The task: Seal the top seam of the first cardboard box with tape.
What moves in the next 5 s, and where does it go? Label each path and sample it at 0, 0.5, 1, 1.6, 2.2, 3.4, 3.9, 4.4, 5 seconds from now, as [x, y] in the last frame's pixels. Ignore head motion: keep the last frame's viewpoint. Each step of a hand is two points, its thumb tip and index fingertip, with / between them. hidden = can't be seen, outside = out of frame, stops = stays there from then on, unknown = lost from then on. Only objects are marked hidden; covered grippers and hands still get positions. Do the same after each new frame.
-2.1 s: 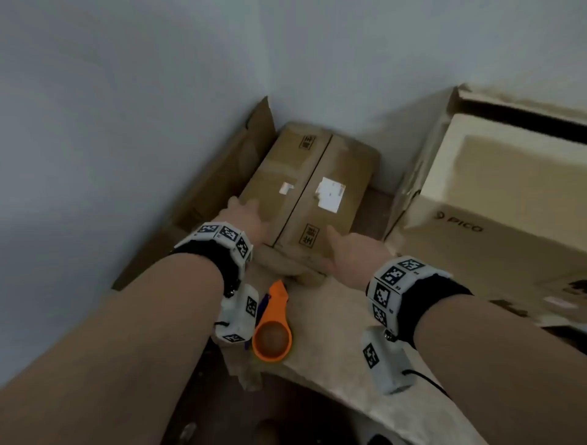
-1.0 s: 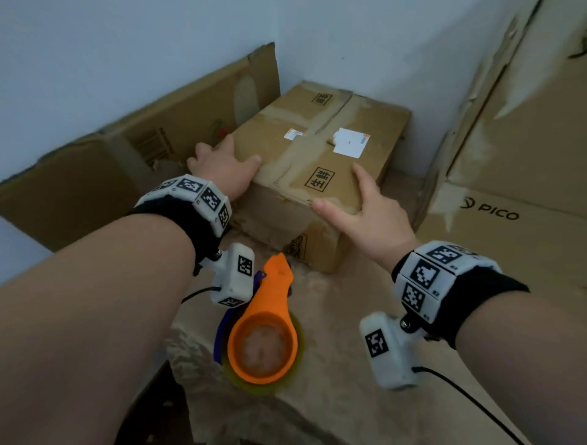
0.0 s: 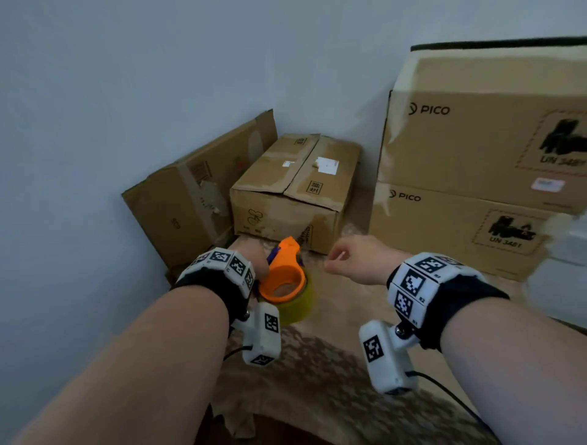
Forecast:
brown cardboard box with white labels: [296, 191] [296, 191] [296, 191] [300, 192] [316, 220] hidden [411, 305] [383, 293] [392, 304]
orange and blue tape dispenser: [285, 278] [367, 249] [451, 275] [405, 282] [405, 282] [470, 305] outside [550, 247] [392, 236]
left hand: [259, 270]/[257, 272] [345, 238]/[342, 242] [314, 223]/[308, 223] [252, 202]/[244, 174] [260, 235]/[259, 238] unknown
right hand: [320, 263]/[329, 260] [361, 274]/[373, 257] [456, 276]/[455, 281] [339, 210]/[345, 195] [367, 219]/[376, 212] [443, 306]/[449, 280] [571, 247]/[560, 255] [520, 166]/[525, 217] [401, 199]/[399, 214]

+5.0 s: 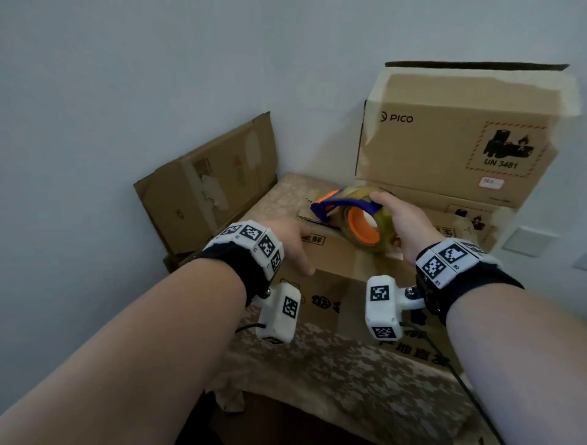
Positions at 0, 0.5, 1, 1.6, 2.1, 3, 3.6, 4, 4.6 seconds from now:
orange and blue tape dispenser: [358, 218] [370, 217] [376, 213] [367, 212] [362, 216] [349, 219] [308, 223] hidden hidden
left hand: [317, 271]/[306, 233] [324, 240]/[315, 226] [312, 200]/[319, 207] [314, 197]/[316, 198] [270, 201]/[275, 205] [271, 196]/[281, 214] [267, 204]/[286, 226] [264, 205]/[286, 227] [263, 194]/[282, 215]
right hand: [369, 191]/[369, 205] [379, 192]/[378, 200] [386, 190]/[380, 205] [376, 188]/[372, 202] [361, 184]/[366, 203] [340, 189]/[352, 203] [299, 207]/[286, 210] [297, 218]/[284, 224] [294, 224]/[284, 229]

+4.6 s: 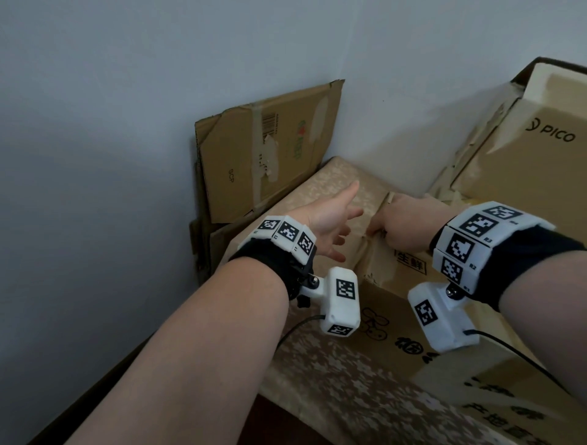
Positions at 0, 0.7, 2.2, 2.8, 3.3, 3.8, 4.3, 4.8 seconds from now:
brown cardboard box with white labels: [440, 310] [440, 310] [440, 310] [440, 310] [475, 315] [407, 268] [413, 258] [425, 266]
orange and blue tape dispenser: hidden hidden [487, 233] outside outside [538, 279] [548, 282] outside
left hand: [360, 181]/[361, 211] [379, 197]/[378, 234] [463, 300]/[409, 239] [462, 303]/[412, 224] [497, 344]/[467, 251] [442, 297]/[413, 280] [520, 345]/[443, 252] [504, 338]/[437, 249]
right hand: [384, 228]/[359, 229] [389, 234]/[367, 202] [502, 206]/[490, 226] outside outside [568, 239]/[525, 263] [564, 254]/[527, 265] outside/[555, 281]

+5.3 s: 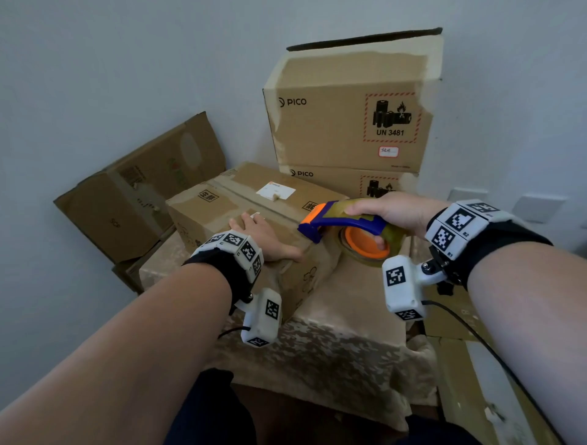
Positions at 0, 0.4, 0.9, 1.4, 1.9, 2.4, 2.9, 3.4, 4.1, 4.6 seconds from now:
brown cardboard box with white labels: [257, 229] [257, 229] [257, 229] [257, 229] [257, 229] [257, 229] [257, 229] [257, 229] [260, 239] [250, 249]
orange and blue tape dispenser: [356, 230] [356, 235] [357, 240] [357, 252] [398, 276] [375, 278] [364, 258] [383, 259] [358, 278] [358, 278]
left hand: [304, 256]/[252, 215] [315, 255]/[286, 208] [314, 261]/[307, 221] [307, 260]/[303, 220] [306, 259]/[303, 219] [308, 264]/[325, 224] [304, 263]/[333, 238] [317, 272]/[333, 249] [242, 230]/[232, 231] [238, 236]/[223, 249]
right hand: [340, 209]/[357, 230] [343, 209]/[357, 225] [358, 193]/[360, 224] [350, 222]/[360, 245] [385, 245]/[394, 267] [361, 248]/[376, 266] [362, 238]/[374, 244] [391, 258]/[397, 266] [290, 231]/[320, 226] [274, 260]/[293, 225]

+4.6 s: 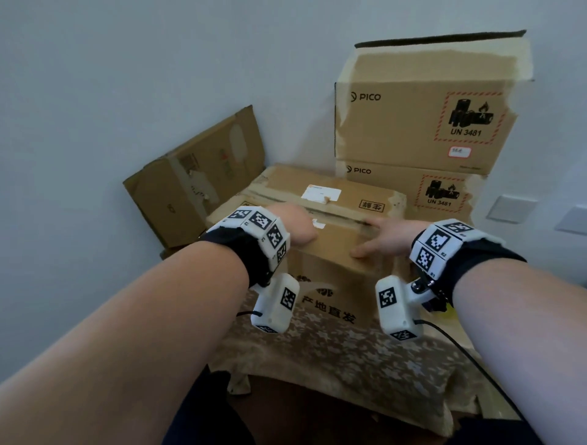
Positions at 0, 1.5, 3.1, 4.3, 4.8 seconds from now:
brown cardboard box with white labels: [316, 240] [313, 249] [326, 249] [299, 234] [296, 229]
left hand: [312, 226]/[296, 238] [282, 263]/[251, 210] [291, 227]/[261, 211] [255, 227]/[254, 224] [333, 271]/[320, 231]
right hand: [350, 252]/[361, 220] [311, 229]/[327, 218] [352, 230]/[373, 214] [353, 245]/[349, 243] [412, 254]/[416, 266]

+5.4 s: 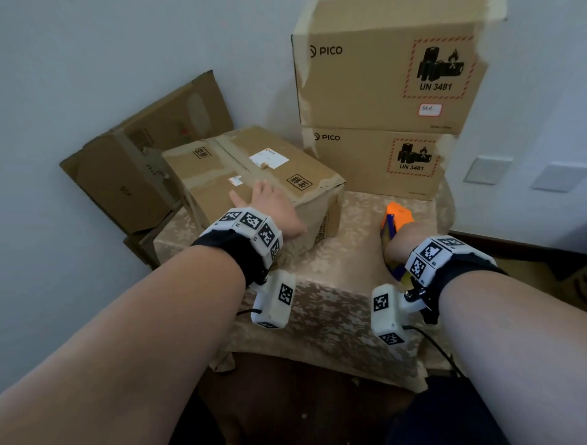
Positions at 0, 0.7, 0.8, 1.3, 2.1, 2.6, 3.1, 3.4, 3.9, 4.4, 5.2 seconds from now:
brown cardboard box with white labels: [255, 191] [250, 182] [251, 185] [245, 211] [238, 185] [241, 186] [248, 210] stops
orange and blue tape dispenser: [396, 239] [360, 198] [364, 193] [368, 161] [269, 171] [294, 159] [298, 198] [296, 183] [265, 189] [271, 188] [278, 188]
left hand: [298, 230]/[275, 186] [316, 219]/[297, 173] [305, 229]/[298, 178] [240, 262]/[249, 219] [202, 225]/[231, 198] [247, 200]/[203, 182] [245, 234]/[207, 209] [208, 171]/[213, 189] [198, 166]/[221, 186] [215, 175]/[232, 182] [219, 174]/[229, 180]
right hand: [393, 231]/[393, 220] [364, 185]/[369, 194] [368, 184]/[374, 195] [381, 140]/[392, 163] [269, 136]/[276, 156] [305, 132]/[300, 154] [309, 163]/[303, 188] [298, 143]/[298, 172] [267, 139]/[267, 173] [275, 135]/[270, 170] [284, 133]/[278, 164]

